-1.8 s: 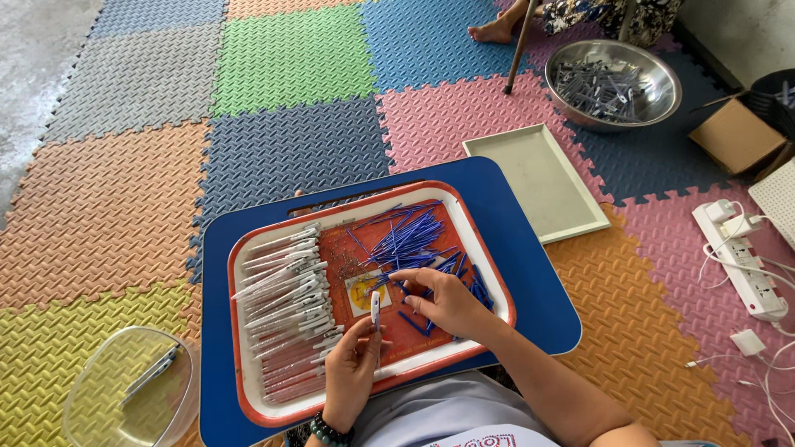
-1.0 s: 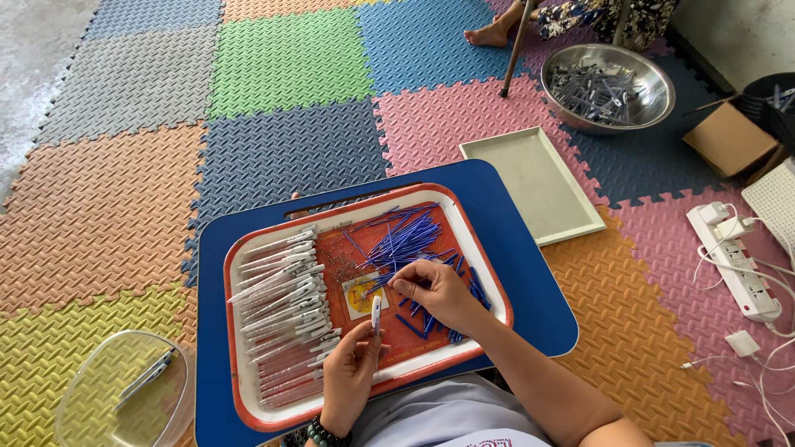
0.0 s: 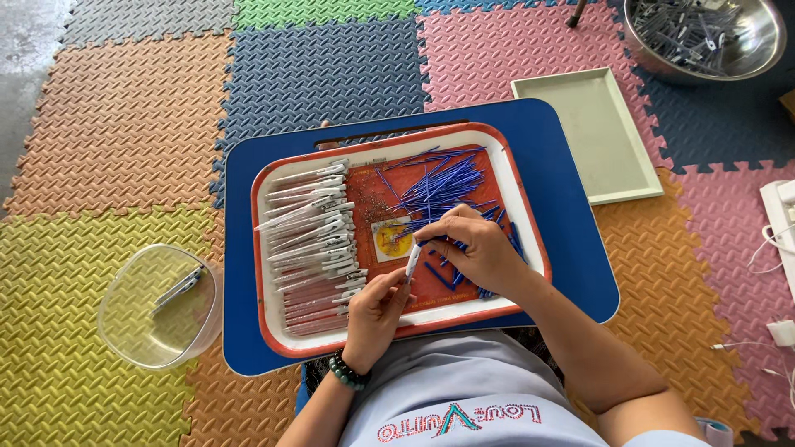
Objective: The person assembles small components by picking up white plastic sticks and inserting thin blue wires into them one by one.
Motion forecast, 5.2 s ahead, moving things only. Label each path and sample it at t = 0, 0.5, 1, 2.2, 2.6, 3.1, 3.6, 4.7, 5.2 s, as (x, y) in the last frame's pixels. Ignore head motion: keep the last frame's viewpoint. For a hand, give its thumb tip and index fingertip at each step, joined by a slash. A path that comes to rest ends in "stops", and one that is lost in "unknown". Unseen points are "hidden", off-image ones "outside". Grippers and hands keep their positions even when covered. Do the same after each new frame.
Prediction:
white and clear pen barrel: (410, 271) (408, 270) (404, 268) (400, 271) (399, 271) (202, 262) (163, 303) hidden hidden
short blue pen plunger: (426, 241) (418, 231) (410, 230) (407, 241) hidden hidden hidden hidden hidden
left hand: (408, 290)/(410, 272) (405, 286)/(408, 268) (402, 287)/(402, 267) (398, 287)/(399, 273) (401, 286)/(401, 271) (220, 268)/(206, 264) (318, 302)/(325, 292) (392, 278)/(394, 259) (397, 283)/(394, 258)
right hand: (428, 248)/(418, 235) (414, 233)/(415, 210) (409, 218)/(404, 213) (407, 237)/(405, 239) (405, 235)/(402, 235) (385, 250)/(387, 245) (380, 252)/(384, 253) (394, 255)/(389, 241) (425, 194)/(429, 178)

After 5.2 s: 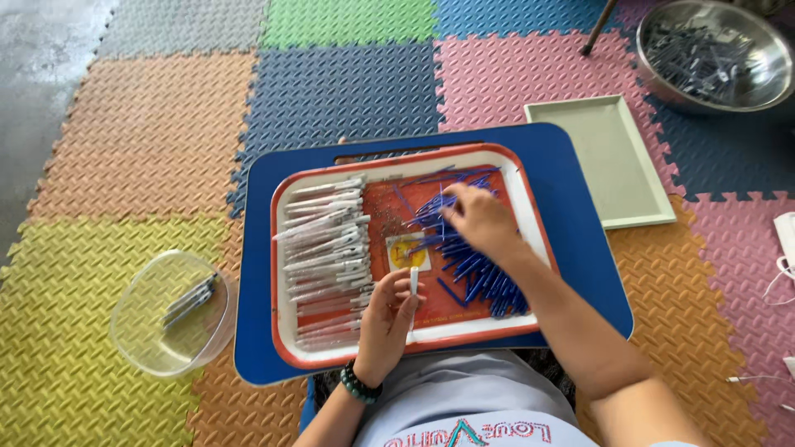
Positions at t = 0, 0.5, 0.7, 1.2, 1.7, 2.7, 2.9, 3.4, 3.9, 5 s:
thin blue pen refill: hidden (431, 236) (420, 240) (416, 248) (415, 247) (413, 260) (417, 253) (411, 262) (418, 282) hidden
left hand: (412, 299)/(410, 274) (402, 301)/(394, 268) (405, 305)/(392, 269) (411, 312)/(408, 281) (412, 314)/(410, 283) (413, 314)/(409, 280) (412, 313)/(409, 282) (414, 314)/(412, 285) (414, 317)/(412, 285) (417, 310)/(416, 283)
right hand: (441, 212)/(445, 197) (445, 249)/(432, 222) (439, 260)/(424, 240) (419, 271)/(413, 253) (420, 273)/(417, 246) (422, 284)/(417, 249) (422, 278)/(419, 242) (418, 284)/(413, 249) (415, 303)/(418, 233) (440, 271)/(439, 263)

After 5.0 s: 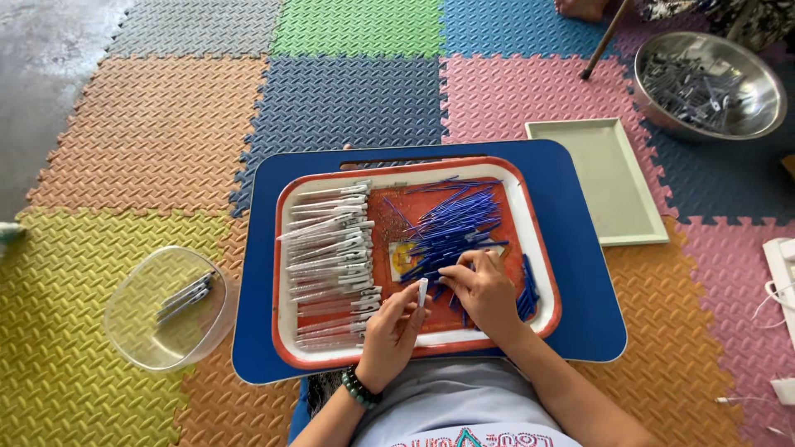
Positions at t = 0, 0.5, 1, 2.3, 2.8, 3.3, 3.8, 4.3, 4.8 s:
white and clear pen barrel: (420, 307) (415, 295) (412, 294) (416, 293) (415, 293) (414, 297) (417, 298) (350, 282) (202, 287)
short blue pen plunger: (437, 273) (432, 249) (427, 263) (428, 260) hidden hidden hidden hidden hidden
left hand: (420, 312)/(420, 286) (411, 301)/(412, 275) (410, 299)/(410, 273) (411, 303)/(417, 282) (410, 302)/(416, 284) (410, 306)/(417, 289) (412, 306)/(418, 289) (354, 286)/(360, 269) (202, 296)/(194, 284)
right hand: (443, 276)/(443, 268) (437, 261)/(432, 238) (441, 261)/(432, 259) (429, 252)/(425, 254) (425, 256)/(425, 264) (422, 252)/(431, 269) (420, 250)/(438, 275) (416, 244)/(423, 254) (394, 330)/(406, 323)

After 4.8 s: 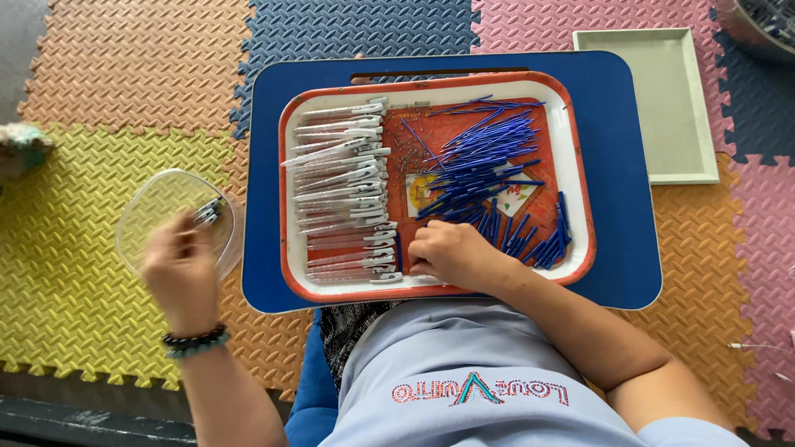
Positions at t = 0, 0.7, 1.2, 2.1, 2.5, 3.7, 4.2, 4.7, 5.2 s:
white and clear pen barrel: hidden (387, 244) (432, 248) (433, 237) (433, 238) (437, 242) (438, 240) (444, 243) (466, 236)
thin blue pen refill: hidden hidden hidden (495, 159) (478, 192) hidden hidden hidden hidden
short blue pen plunger: hidden hidden hidden hidden hidden (478, 168) (448, 184) (453, 207) (479, 194)
left hand: (204, 227)/(193, 215) (383, 246)/(387, 236) (426, 247)/(432, 237) (427, 242)/(425, 214) (424, 242)/(427, 215) (428, 248)/(431, 219) (430, 246)/(434, 219) (434, 250)/(439, 221) (448, 248)/(457, 217)
right hand: (410, 269)/(423, 263) (453, 210)/(450, 200) (444, 221)/(442, 212) (506, 149)/(510, 146) (509, 174)/(504, 178) (484, 173)/(484, 164) (464, 187)/(450, 183) (455, 205)/(457, 207) (483, 183)/(472, 167)

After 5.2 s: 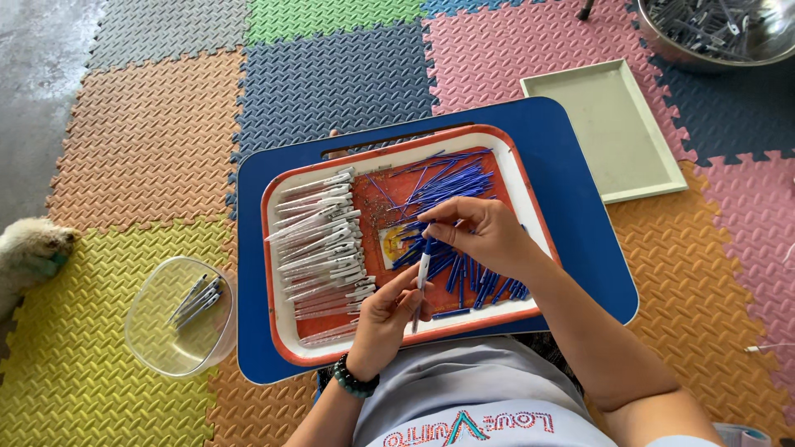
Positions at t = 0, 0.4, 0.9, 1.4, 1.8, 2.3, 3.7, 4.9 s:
white and clear pen barrel: (421, 282) (406, 290) (399, 293) (398, 293) (400, 294) (401, 295) (199, 307) (199, 307)
white and clear pen barrel: hidden hidden hidden hidden hidden hidden (349, 301) (409, 287)
left hand: (417, 294)/(422, 264) (401, 299)/(405, 276) (398, 302)/(400, 283) (396, 301)/(399, 285) (399, 302)/(402, 285) (399, 304)/(401, 287) (349, 313)/(348, 301) (410, 295)/(411, 275)
right hand: (429, 232)/(419, 220) (418, 235)/(412, 239) (408, 250)/(410, 259) (408, 251)/(410, 261) (404, 245)/(417, 264) (402, 243)/(423, 271) (402, 252)/(401, 251) (440, 237)/(431, 214)

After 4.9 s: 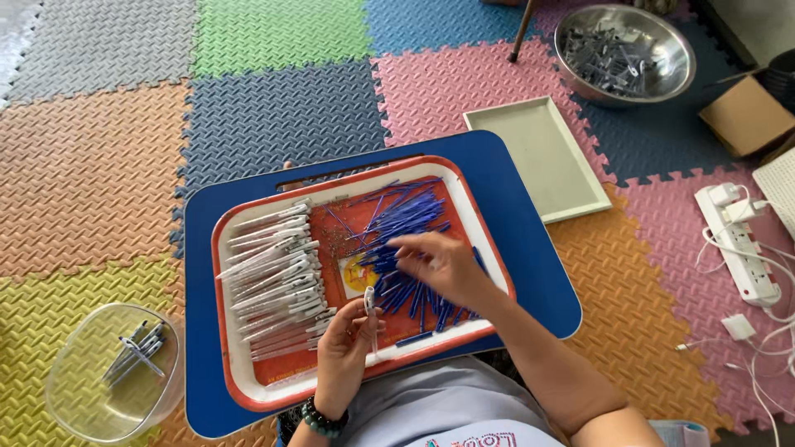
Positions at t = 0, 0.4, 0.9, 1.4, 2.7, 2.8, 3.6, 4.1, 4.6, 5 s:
short blue pen plunger: hidden hidden hidden hidden (432, 234) (431, 235) (392, 266) (388, 268) stops
left hand: (373, 323)/(373, 303) (372, 323)/(370, 303) (368, 322)/(364, 304) (376, 325)/(366, 300) (374, 320)/(364, 292) (374, 321)/(362, 291) (378, 322)/(371, 293) (382, 324)/(377, 293) (382, 328)/(379, 300) (381, 326)/(380, 302)
right hand: (400, 264)/(390, 241) (435, 232)/(431, 225) (436, 234)/(435, 227) (432, 228)/(432, 213) (438, 237)/(441, 231) (439, 236)/(446, 231) (400, 262)/(398, 260) (390, 268)/(387, 252) (388, 258)/(383, 250) (388, 258)/(385, 252)

